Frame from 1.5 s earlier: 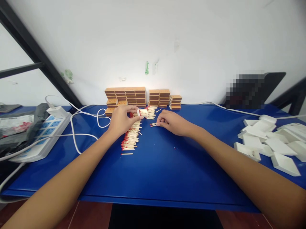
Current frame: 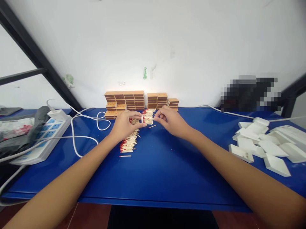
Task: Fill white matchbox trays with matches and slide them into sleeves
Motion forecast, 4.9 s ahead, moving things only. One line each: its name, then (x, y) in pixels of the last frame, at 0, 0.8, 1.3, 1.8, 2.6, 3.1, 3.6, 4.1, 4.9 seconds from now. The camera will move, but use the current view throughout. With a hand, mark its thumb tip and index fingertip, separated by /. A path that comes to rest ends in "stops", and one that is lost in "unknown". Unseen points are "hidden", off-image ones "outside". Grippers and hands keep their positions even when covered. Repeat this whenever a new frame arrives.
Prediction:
white matchbox tray with matches: (147, 120) (143, 113) (143, 114) (143, 116) (150, 121) (143, 113) (143, 113) (142, 114) (149, 121)
left hand: (147, 124)/(143, 117) (144, 117)/(137, 112) (145, 118)/(138, 113) (143, 120)/(139, 114) (152, 126)/(146, 118) (145, 118)/(138, 113) (145, 118)/(138, 113) (145, 118)/(137, 113) (150, 125)/(146, 118)
right hand: (156, 118)/(157, 120) (153, 124)/(154, 126) (151, 123)/(152, 124) (153, 122)/(154, 123) (152, 118)/(154, 120) (151, 122)/(151, 122) (152, 122)/(152, 124) (153, 125)/(154, 126) (154, 118)/(155, 119)

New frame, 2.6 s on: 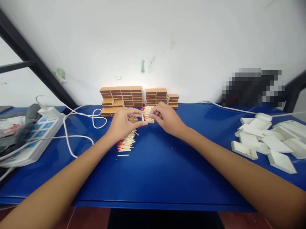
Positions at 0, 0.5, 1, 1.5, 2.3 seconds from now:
white matchbox tray with matches: (148, 118) (141, 110) (140, 110) (140, 110) (148, 118)
left hand: (150, 123)/(144, 115) (142, 115)/(135, 109) (143, 115)/(135, 110) (142, 115)/(134, 110) (148, 123)/(143, 115)
right hand: (151, 115)/(152, 116) (150, 119)/(150, 120) (150, 119)/(151, 121) (152, 122)/(153, 123) (152, 115)/(153, 116)

